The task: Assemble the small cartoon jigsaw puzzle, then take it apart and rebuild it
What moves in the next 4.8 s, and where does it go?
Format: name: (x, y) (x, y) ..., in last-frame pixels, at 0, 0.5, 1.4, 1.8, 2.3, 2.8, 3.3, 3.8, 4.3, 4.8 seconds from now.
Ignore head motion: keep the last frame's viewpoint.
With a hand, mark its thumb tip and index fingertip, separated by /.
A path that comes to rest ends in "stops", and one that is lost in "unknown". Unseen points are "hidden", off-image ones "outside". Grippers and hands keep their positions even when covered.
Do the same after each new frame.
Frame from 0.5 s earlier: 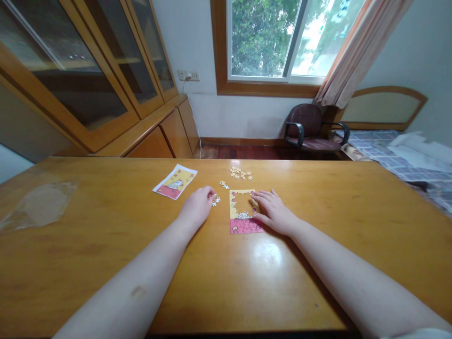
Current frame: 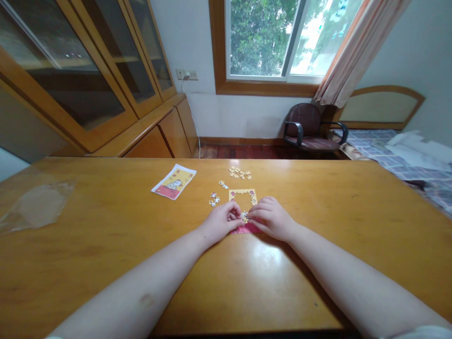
white and yellow puzzle piece: (244, 216) (253, 211) stops
left hand: (245, 223)/(239, 217) (242, 219)/(242, 212) (242, 229)/(247, 216) (242, 230)/(247, 215) (242, 230)/(247, 216) (242, 230)/(247, 216) (225, 203)/(227, 202) (207, 194)/(209, 193) (213, 204)/(210, 203) (208, 197)/(212, 193)

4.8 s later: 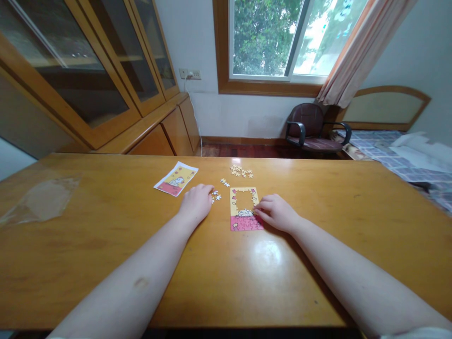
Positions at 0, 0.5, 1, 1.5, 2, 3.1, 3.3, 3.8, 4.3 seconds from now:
white puzzle piece with black lines: (218, 197) (218, 197) (218, 198) (231, 205) (245, 216) (252, 205) (252, 206) stops
left hand: (209, 194)/(214, 191) (218, 197)/(220, 194) (219, 199)/(219, 198) (237, 210)/(238, 202) (244, 219)/(241, 215) (242, 226)/(248, 220) stops
right hand: (255, 211)/(256, 214) (255, 211)/(255, 214) (255, 212)/(255, 214) (254, 214)/(251, 212) (248, 223)/(245, 219) (257, 210)/(253, 210) (257, 210)/(252, 211) stops

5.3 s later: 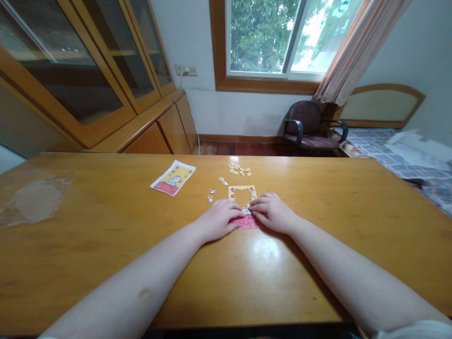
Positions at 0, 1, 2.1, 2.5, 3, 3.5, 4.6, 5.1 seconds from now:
white patterned puzzle piece: (225, 183) (225, 183) (219, 203) (218, 202) (218, 202) (218, 202) (233, 210) (238, 212)
mostly yellow puzzle piece: (221, 179) (221, 179) (217, 196) stops
left hand: (240, 225)/(247, 218) (230, 202)/(231, 200) (218, 197)/(218, 200) (214, 198)/(220, 195) (204, 189)/(208, 188) (210, 192)/(215, 190) (236, 214)/(238, 214) (240, 215)/(238, 214)

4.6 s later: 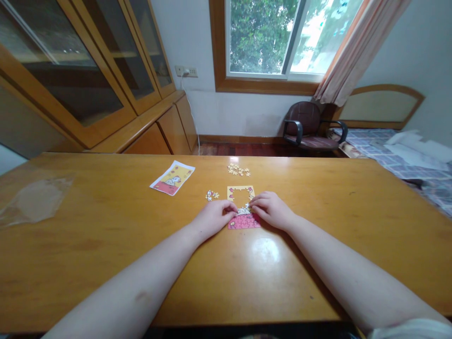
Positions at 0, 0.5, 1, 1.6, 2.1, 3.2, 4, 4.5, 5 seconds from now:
white patterned puzzle piece: (232, 210) (237, 212) (240, 213) (240, 210) stops
left hand: (235, 214)/(237, 214) (239, 215)/(237, 214) (237, 222)/(233, 214) (237, 222)/(228, 220) (239, 222)/(239, 209) (239, 222)/(242, 209) (237, 214)/(241, 209) (208, 196)/(206, 196) (209, 202)/(208, 198)
right hand: (251, 208)/(249, 211) (251, 209)/(248, 211) (246, 229)/(240, 217) (248, 221)/(244, 212) (248, 220)/(245, 210) (249, 218)/(245, 208) (248, 220)/(246, 209) stops

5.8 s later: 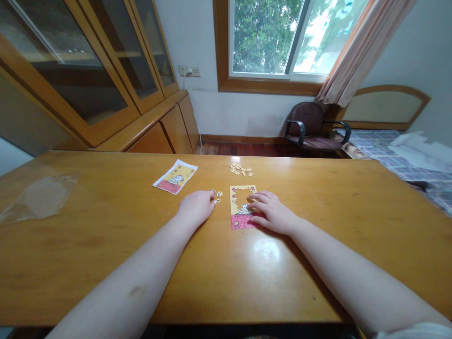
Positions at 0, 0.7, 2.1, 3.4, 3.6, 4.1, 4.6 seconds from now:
white cartoon puzzle piece: (215, 201) (236, 211) (251, 211) (250, 203) stops
left hand: (214, 203)/(214, 202) (235, 215)/(235, 214) (240, 224)/(240, 214) (240, 224)/(240, 213) (240, 224)/(240, 213) (240, 224)/(240, 213) (239, 220)/(239, 213)
right hand: (250, 221)/(247, 210) (251, 217)/(248, 208) (253, 216)/(253, 215) (253, 211)/(251, 207) stops

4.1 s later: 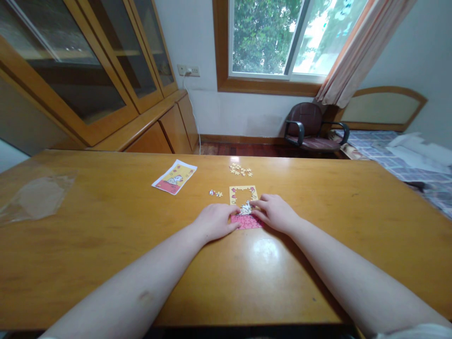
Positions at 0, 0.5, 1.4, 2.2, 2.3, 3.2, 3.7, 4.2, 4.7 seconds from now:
mostly yellow puzzle piece: (220, 194) (220, 194) (220, 197) (218, 200) (218, 200) (218, 201) (234, 206) (238, 209) (240, 206)
left hand: (240, 224)/(240, 213) (239, 220)/(239, 213) (217, 198)/(220, 196) (216, 201)/(217, 201) (216, 201)/(215, 201) (219, 202)/(217, 201) (238, 217)/(238, 211) (236, 218)/(239, 217) (236, 215)/(240, 209)
right hand: (252, 211)/(250, 204) (251, 213)/(251, 205) (252, 214)/(250, 205) (252, 213)/(250, 207) (252, 214)/(250, 208) (252, 214)/(250, 208) (252, 213)/(250, 207) (251, 220)/(247, 214) (251, 220)/(247, 214)

